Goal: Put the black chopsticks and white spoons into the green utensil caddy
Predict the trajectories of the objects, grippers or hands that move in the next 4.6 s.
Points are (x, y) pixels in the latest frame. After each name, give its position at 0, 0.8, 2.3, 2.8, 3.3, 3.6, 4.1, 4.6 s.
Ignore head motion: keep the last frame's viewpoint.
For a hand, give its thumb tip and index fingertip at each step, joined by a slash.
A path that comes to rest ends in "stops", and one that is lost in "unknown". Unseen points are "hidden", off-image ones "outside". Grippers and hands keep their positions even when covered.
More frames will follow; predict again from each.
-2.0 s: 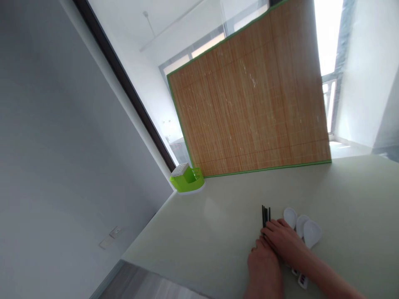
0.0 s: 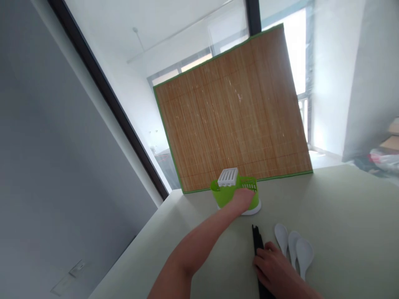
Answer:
green utensil caddy: (234, 194) (251, 201) stops
pair of black chopsticks: hidden hidden hidden (259, 255) (242, 271) (252, 271) (254, 278) (237, 275)
left hand: (250, 199)/(251, 199) (277, 207)/(278, 204) (243, 236)/(240, 242) (261, 266)/(256, 260) (250, 268)/(245, 263) (255, 272)/(249, 262) (255, 273)/(249, 262) (238, 270)/(238, 264)
right hand: (259, 266)/(258, 272) (261, 272)/(258, 276) (265, 260)/(256, 262) (266, 254)/(256, 252) (266, 260)/(256, 261) (267, 258)/(259, 262) (266, 259)/(261, 265) (265, 260)/(257, 262)

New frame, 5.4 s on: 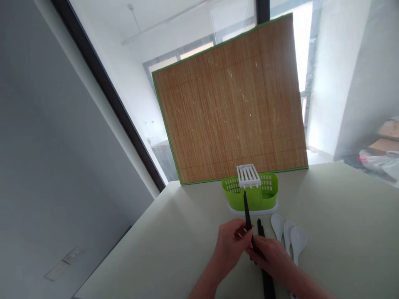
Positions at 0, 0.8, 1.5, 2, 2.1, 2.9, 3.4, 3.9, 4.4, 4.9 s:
pair of black chopsticks: (249, 226) (215, 174) (237, 177) stops
pair of black chopsticks: hidden hidden hidden hidden hidden (251, 258) (237, 262) (224, 263) (213, 247) (241, 235)
left hand: (252, 232)/(253, 227) (220, 176)/(220, 172) (237, 176)/(236, 174) unknown
right hand: (248, 249)/(250, 253) (253, 244)/(247, 234) (254, 247)/(245, 241) (255, 246)/(248, 245) (256, 242)/(251, 240) (252, 253)/(246, 252) (252, 277)/(242, 269) (253, 274)/(250, 272) (255, 266)/(256, 268) (247, 260)/(246, 258)

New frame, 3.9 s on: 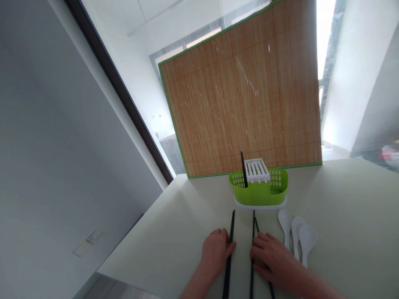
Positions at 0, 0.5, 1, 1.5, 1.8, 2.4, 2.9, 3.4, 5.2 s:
pair of black chopsticks: (229, 252) (220, 238) (248, 228) (247, 233) (221, 169) (239, 170) stops
pair of black chopsticks: (258, 252) (258, 252) (258, 252) (258, 252) (258, 252) (258, 252) (258, 252) (258, 252) (246, 211)
left hand: (232, 243)/(228, 242) (217, 238)/(219, 236) (249, 229)/(251, 225) (248, 232)/(250, 229) (227, 174)/(227, 170) (242, 168)/(239, 169) (244, 167)/(243, 167) (244, 165)/(242, 170) unknown
right hand: (258, 265)/(255, 263) (260, 258)/(262, 259) (252, 252)/(251, 250) (253, 255)/(254, 258) (257, 249)/(249, 242) (258, 249)/(251, 249) (259, 247)/(255, 248) (260, 242)/(258, 246) (252, 219)/(248, 211)

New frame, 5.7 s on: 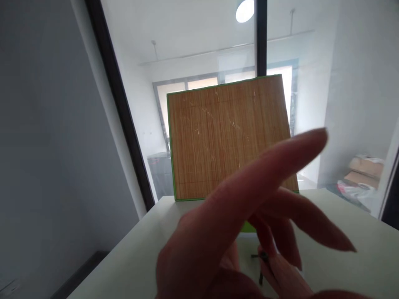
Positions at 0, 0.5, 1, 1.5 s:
pair of black chopsticks: (257, 245) (271, 263) (258, 260) (224, 176)

